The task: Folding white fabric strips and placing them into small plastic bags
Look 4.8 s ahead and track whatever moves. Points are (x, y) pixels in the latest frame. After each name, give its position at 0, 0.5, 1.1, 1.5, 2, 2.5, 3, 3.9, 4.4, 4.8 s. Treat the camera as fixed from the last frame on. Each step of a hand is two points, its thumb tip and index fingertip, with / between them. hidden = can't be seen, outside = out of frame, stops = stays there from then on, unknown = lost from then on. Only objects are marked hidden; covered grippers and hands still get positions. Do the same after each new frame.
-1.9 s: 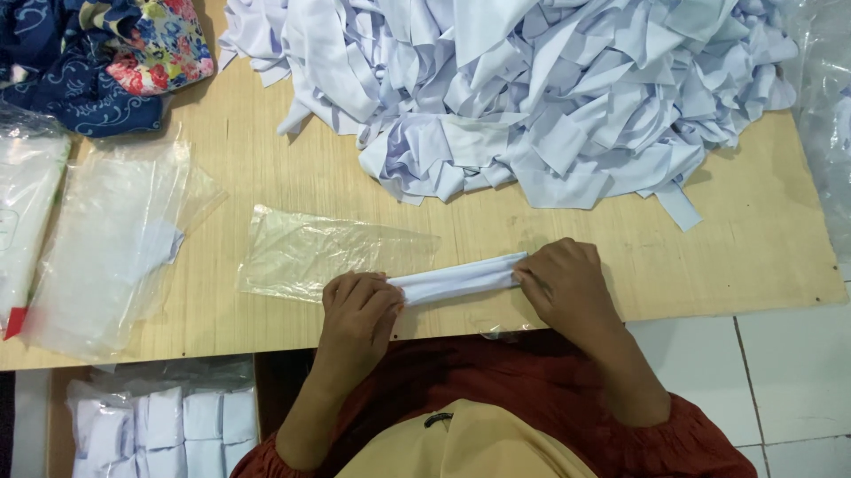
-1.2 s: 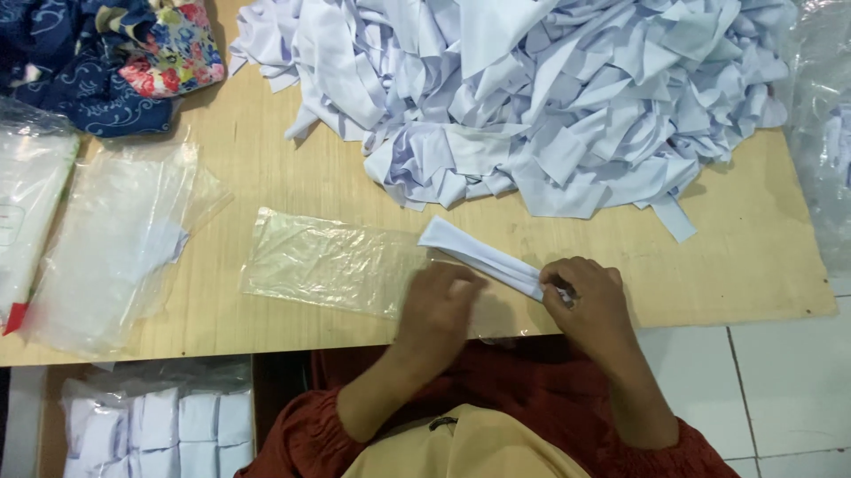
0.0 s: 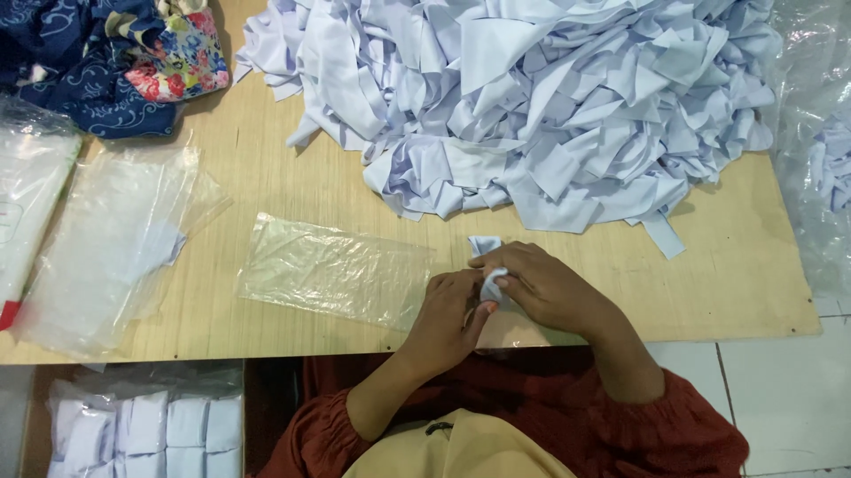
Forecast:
white fabric strip: (489, 271) (490, 265) (491, 277) (497, 278) (501, 282) (474, 280) (481, 292) (501, 291) (425, 284) (425, 289)
left hand: (493, 303)/(488, 289) (493, 274)/(484, 265) (487, 297)/(470, 278) (473, 285)/(481, 283) (505, 312)/(505, 275) (442, 267)/(442, 252) (428, 294)/(412, 261) (488, 284)/(497, 274) (325, 277)/(333, 276) (300, 278)/(321, 284)
right hand: (494, 274)/(487, 276) (500, 253)/(497, 254) (506, 262)/(502, 254) (525, 288)/(520, 283) (514, 302)/(511, 266) (524, 296)/(510, 289) (546, 323)/(541, 282) (559, 270)/(549, 261) (523, 290)/(532, 277) (554, 273)/(553, 259)

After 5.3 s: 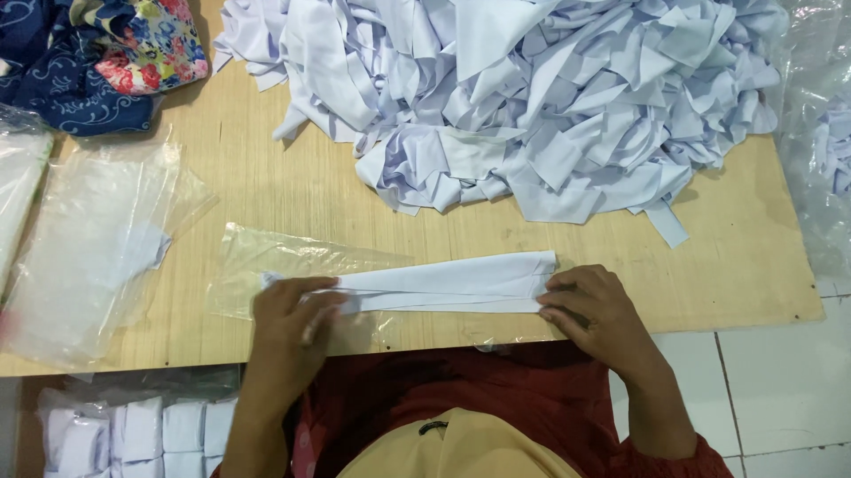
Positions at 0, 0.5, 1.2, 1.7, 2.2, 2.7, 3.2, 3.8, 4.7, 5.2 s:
white fabric strip: (419, 285) (423, 281) (428, 283) (452, 282) (458, 275) (462, 273) (459, 269) (445, 272) (472, 273) (448, 296)
left hand: (333, 315)/(345, 300) (356, 302)/(355, 300) (298, 297)/(303, 279) (331, 291)/(347, 279) (469, 287)/(463, 285) (473, 275)/(472, 275) (498, 301)/(505, 286) (480, 338)/(460, 278) (442, 315)/(435, 309) (411, 320)/(403, 318)
right hand: (544, 313)/(538, 302) (537, 264)/(538, 251) (562, 264)/(559, 257) (586, 250)/(581, 244) (589, 251)/(581, 247) (598, 259)/(586, 249) (569, 277)/(559, 273) (465, 257)/(450, 234) (516, 256)/(520, 252) (503, 262)/(440, 251)

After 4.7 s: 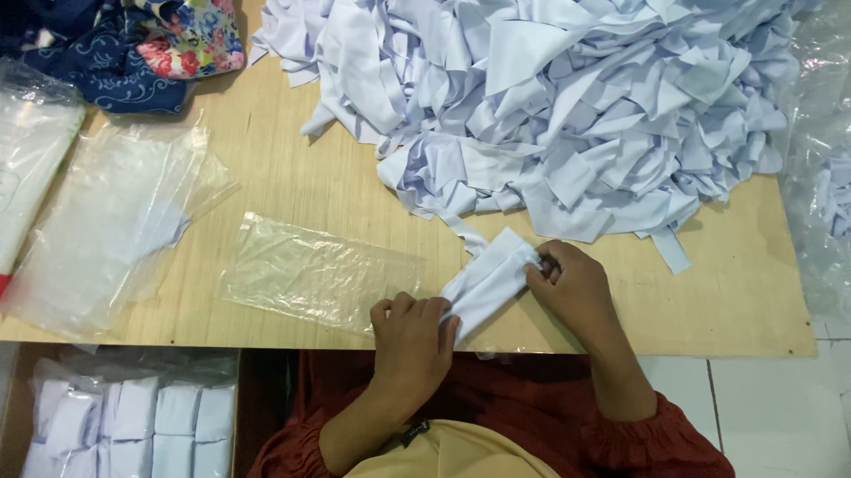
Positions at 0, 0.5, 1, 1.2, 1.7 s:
white fabric strip: (485, 283) (460, 303) (465, 301) stops
left hand: (454, 321)/(447, 315) (423, 323)/(415, 320) (412, 319)/(402, 318) (414, 318)/(403, 316) (415, 307)/(405, 299)
right hand: (530, 271)/(533, 267) (515, 276)/(457, 259) (541, 258)/(539, 264) (507, 290)/(505, 281) (510, 306)/(515, 298)

